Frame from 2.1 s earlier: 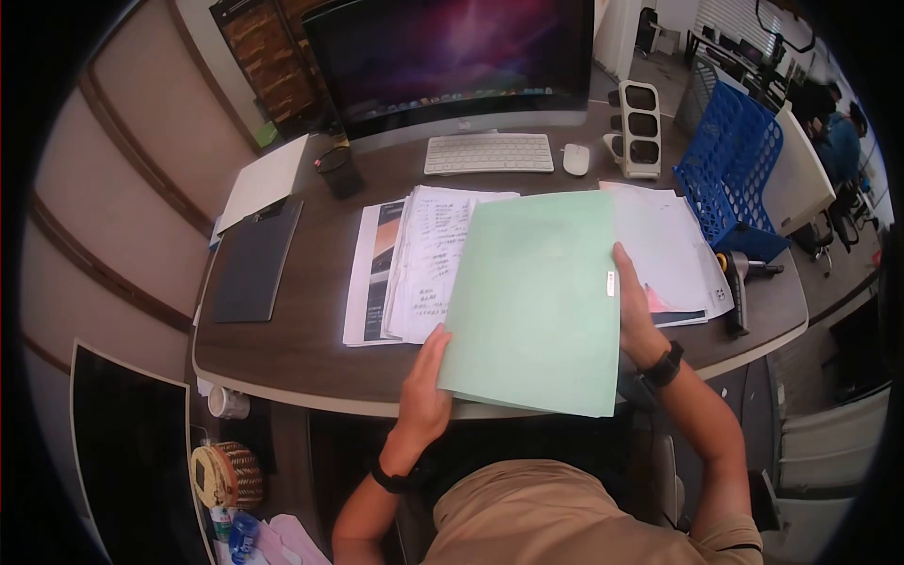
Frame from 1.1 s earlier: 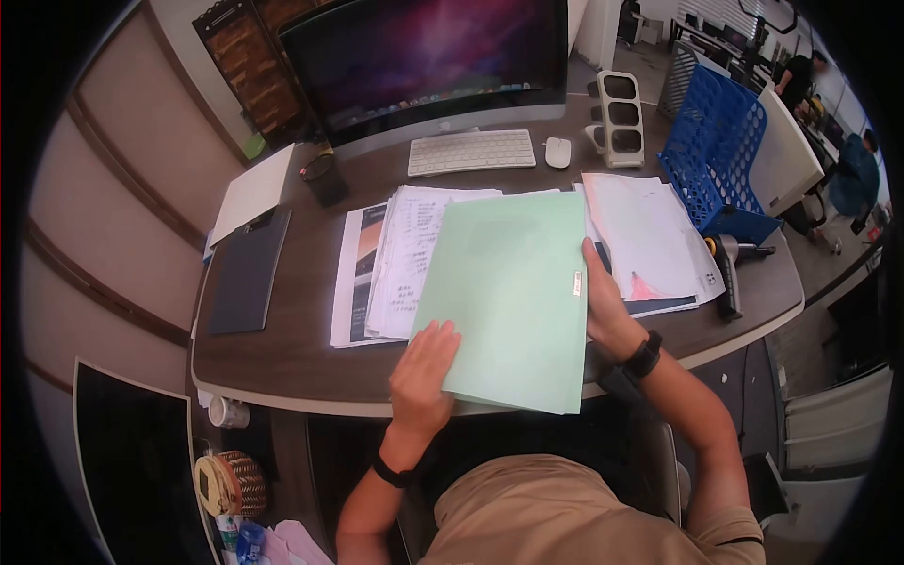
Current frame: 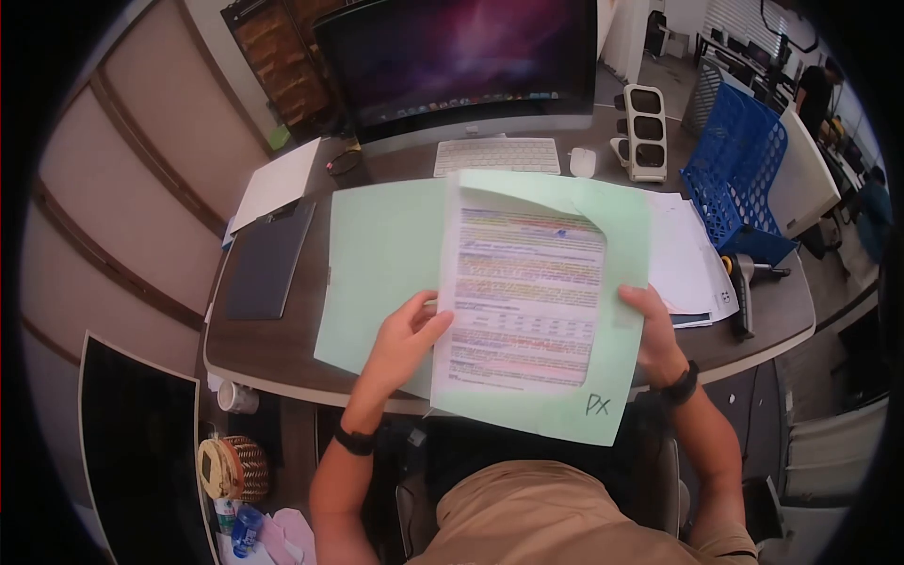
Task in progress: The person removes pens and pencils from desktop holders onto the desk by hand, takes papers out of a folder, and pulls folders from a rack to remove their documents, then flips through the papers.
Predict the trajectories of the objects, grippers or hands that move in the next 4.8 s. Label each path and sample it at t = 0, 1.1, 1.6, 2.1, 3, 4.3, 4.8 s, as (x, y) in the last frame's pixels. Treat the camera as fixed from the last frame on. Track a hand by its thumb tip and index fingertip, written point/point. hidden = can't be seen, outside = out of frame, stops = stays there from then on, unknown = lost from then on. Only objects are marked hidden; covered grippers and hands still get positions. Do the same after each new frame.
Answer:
light green folder: (516, 299) (648, 251) (616, 273) (855, 142) (785, 168) stops
paper stack with highlighted text: (520, 299) (453, 263) (461, 275) (462, 274) (465, 258) (400, 275) (405, 272)
left hand: (445, 310)/(441, 297) (409, 258)/(412, 252) (424, 270)/(424, 259) (423, 271)/(423, 263) (411, 259)/(419, 252) (349, 258)/(359, 266) (450, 296)/(444, 272)
right hand: (623, 287)/(597, 266) (722, 263)/(696, 253) (682, 271)/(667, 258) (856, 194)/(870, 193) (729, 211)/(720, 197) (627, 233)/(620, 239) (682, 225)/(681, 230)

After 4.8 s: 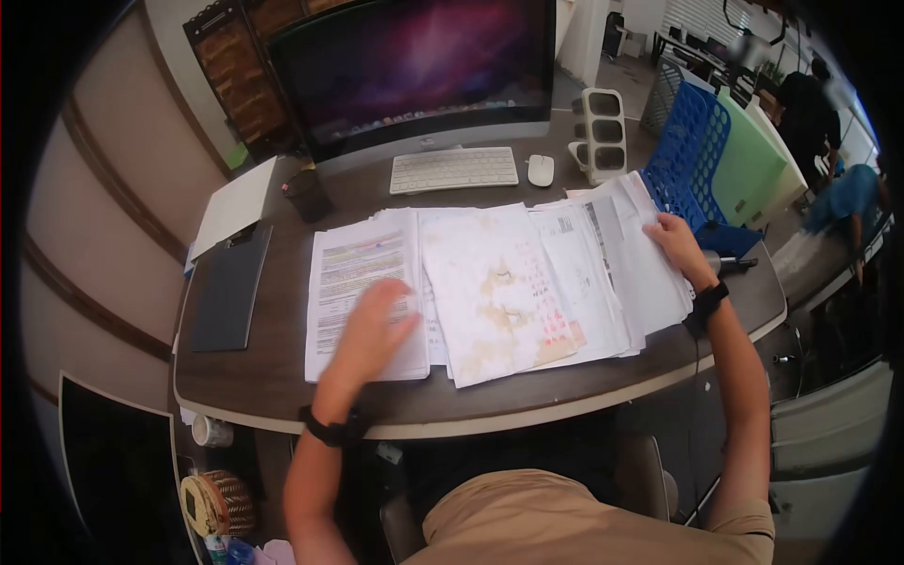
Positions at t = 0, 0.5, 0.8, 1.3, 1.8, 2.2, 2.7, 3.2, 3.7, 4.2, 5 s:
cream box folder: (781, 162) (781, 162) (781, 162) (806, 132) hidden (604, 290) (535, 315) (469, 289) (470, 282) (464, 299) (638, 195)
paper stack with rows of colored characters: hidden hidden hidden hidden hidden hidden hidden (521, 303) (532, 290) (525, 298) (344, 255)
left hand: (415, 318)/(406, 294) (502, 373)/(505, 338) (504, 375)/(507, 339) (508, 373)/(507, 338) (516, 373)/(510, 322) (518, 396)/(512, 334) (494, 399)/(473, 356) (348, 354)/(385, 339) (436, 328)/(428, 303) (478, 316)/(478, 301) (295, 279)/(301, 267)
right hand: (646, 227)/(645, 232) (704, 218)/(705, 217) (784, 203)/(791, 208) (792, 171)/(798, 173) unknown

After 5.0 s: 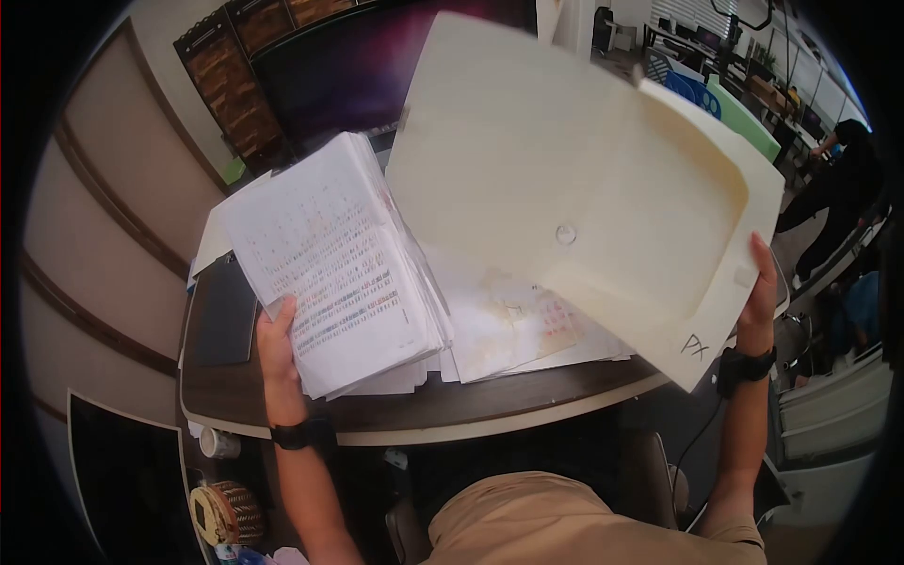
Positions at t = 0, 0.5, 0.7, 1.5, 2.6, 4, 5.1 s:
cream box folder: (586, 205) (626, 261) (611, 277) (839, 142) (777, 154) stops
paper stack with rows of colored characters: (336, 268) (392, 305) (392, 305) (391, 305) (395, 303) (465, 309) (362, 302)
left hand: (289, 295)/(295, 281) (347, 312)/(349, 307) (349, 314)/(350, 308) (346, 315)/(347, 307) (353, 315)/(352, 308) (402, 314)/(395, 314) (310, 289)/(306, 299)
right hand: (749, 236)/(724, 223) (705, 246)/(677, 235) (679, 254)/(660, 248) (845, 185)/(856, 183) (775, 186)/(782, 183) (529, 283)/(509, 288) (640, 226)/(627, 236)

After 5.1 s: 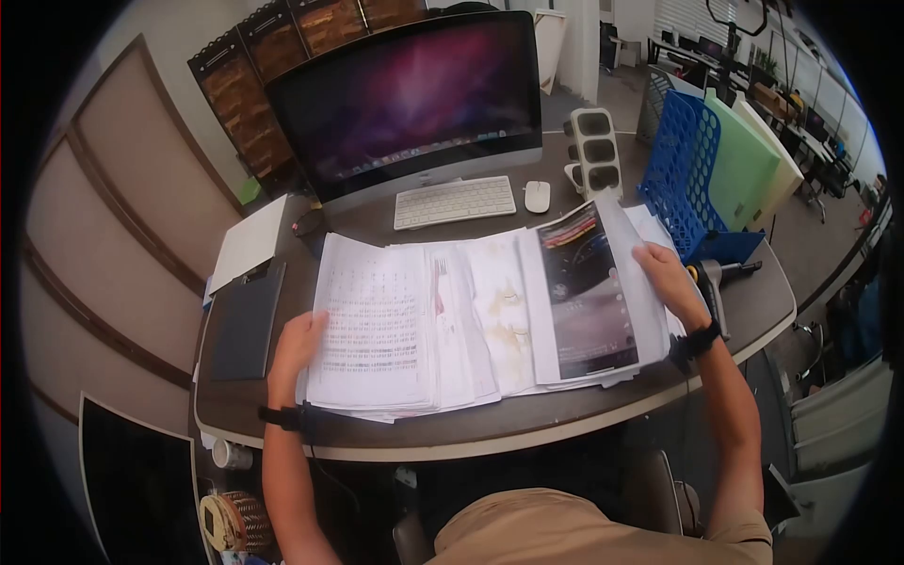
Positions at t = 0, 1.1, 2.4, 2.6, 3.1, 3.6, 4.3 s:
paper stack with rows of colored characters: (373, 325) (346, 328) stops
papers with dark car picture: (589, 292) (623, 275) (644, 287) (640, 302) (617, 310) stops
paper stack with red markings: hidden hidden hidden (696, 249) (732, 202) (599, 287) (538, 305)
left hand: (324, 312)/(320, 321) (410, 309)/(411, 302) (593, 297)/(585, 308) (587, 298)/(583, 305) (570, 275)/(562, 278) (545, 294)/(561, 299) (466, 289)/(485, 307)
right hand: (638, 249)/(626, 259) (653, 221)/(646, 232) (680, 234)/(667, 237) (696, 224)/(689, 236) (778, 169)/(764, 169) (650, 238)/(637, 246) (649, 269)/(654, 260)

